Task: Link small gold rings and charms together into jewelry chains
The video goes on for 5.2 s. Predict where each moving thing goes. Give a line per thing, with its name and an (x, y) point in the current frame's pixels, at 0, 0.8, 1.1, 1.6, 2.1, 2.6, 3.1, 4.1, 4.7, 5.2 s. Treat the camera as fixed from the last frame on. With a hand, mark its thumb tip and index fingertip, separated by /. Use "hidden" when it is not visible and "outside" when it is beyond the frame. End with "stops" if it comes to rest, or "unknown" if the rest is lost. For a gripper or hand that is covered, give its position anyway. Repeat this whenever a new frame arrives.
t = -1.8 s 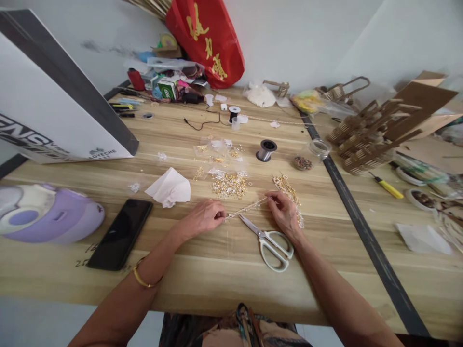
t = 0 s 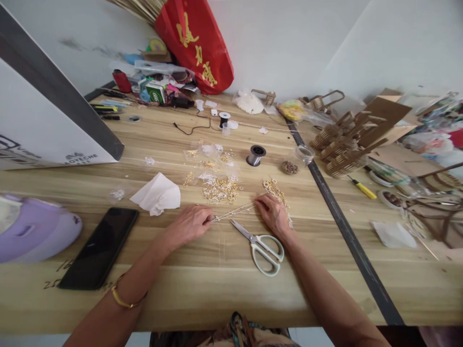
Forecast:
white-handled scissors: (258, 244) (254, 244) (260, 257) stops
left hand: (208, 221)/(207, 226) (208, 223)/(207, 228) (209, 225)/(207, 229) (209, 227)/(209, 230) (218, 226)/(216, 227) (216, 224)/(217, 227) (216, 224)/(217, 227) (214, 224)/(215, 227) stops
right hand: (258, 203)/(254, 202) (260, 250)/(256, 247) (261, 235)/(257, 235) (255, 201)/(253, 202) (257, 197)/(254, 197) (250, 204)/(247, 203) (234, 220)/(233, 222) (231, 231)/(225, 230) (230, 233)/(220, 230) (230, 235)/(221, 234)

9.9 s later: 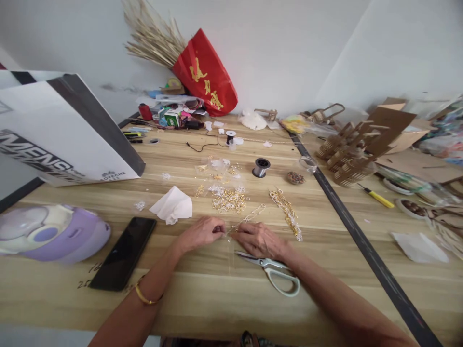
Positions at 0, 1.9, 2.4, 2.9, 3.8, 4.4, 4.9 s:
left hand: (224, 234)/(223, 237) (224, 224)/(223, 228) (224, 208)/(226, 210) (231, 203)/(229, 208) (224, 202)/(227, 202) (215, 205)/(217, 208) (213, 199)/(216, 200)

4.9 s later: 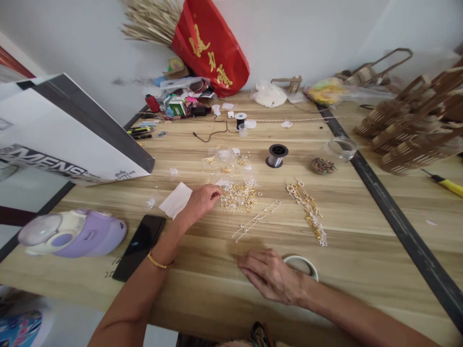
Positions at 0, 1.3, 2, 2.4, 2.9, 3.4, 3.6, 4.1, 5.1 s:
left hand: (219, 197)/(222, 198) (227, 192)/(225, 193) (227, 205)/(228, 202) (233, 222)/(233, 219) (235, 231)/(235, 228) (237, 232)/(235, 231) (238, 234)/(236, 232) (238, 233)/(239, 236) (234, 226)/(233, 231)
right hand: (245, 271)/(240, 272) (245, 272)/(240, 272) (245, 270)/(240, 269) (247, 248)/(242, 246) (236, 230)/(237, 231) (237, 231)/(239, 234) (238, 232)/(240, 235) (240, 233)/(240, 236) (291, 203)/(289, 203)

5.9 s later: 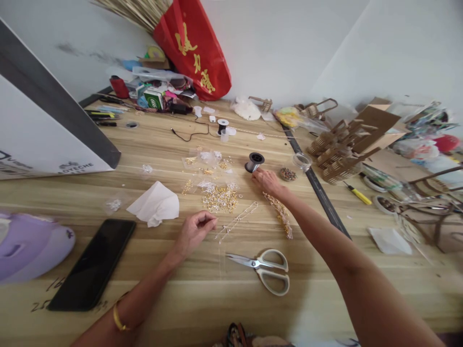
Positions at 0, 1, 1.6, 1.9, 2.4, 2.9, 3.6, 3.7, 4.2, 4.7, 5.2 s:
right hand: (255, 178)/(254, 179) (268, 182)/(266, 182) (264, 172)/(264, 172) (267, 174)/(267, 175) (269, 173)/(268, 175) (261, 179)/(260, 182) (264, 178)/(264, 179) (264, 179)/(263, 181) (265, 179)/(261, 181) (264, 177)/(263, 175) (252, 167)/(266, 148)

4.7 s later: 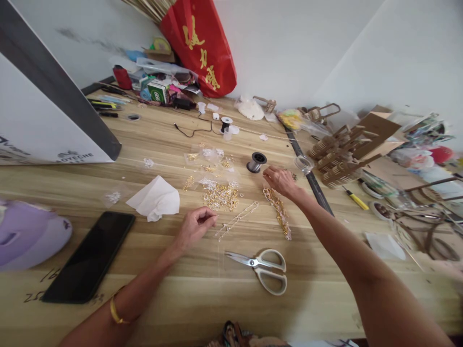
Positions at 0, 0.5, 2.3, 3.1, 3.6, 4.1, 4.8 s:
dark spool of clear thread: (256, 163) (257, 163) (295, 144) (262, 163) (261, 164) (271, 164) (271, 164)
right hand: (265, 177)/(265, 175) (254, 166)/(269, 149) (289, 153)/(288, 128) (255, 166)/(262, 156) (255, 168)/(262, 160) (271, 165)/(274, 146) (294, 223)/(289, 227)

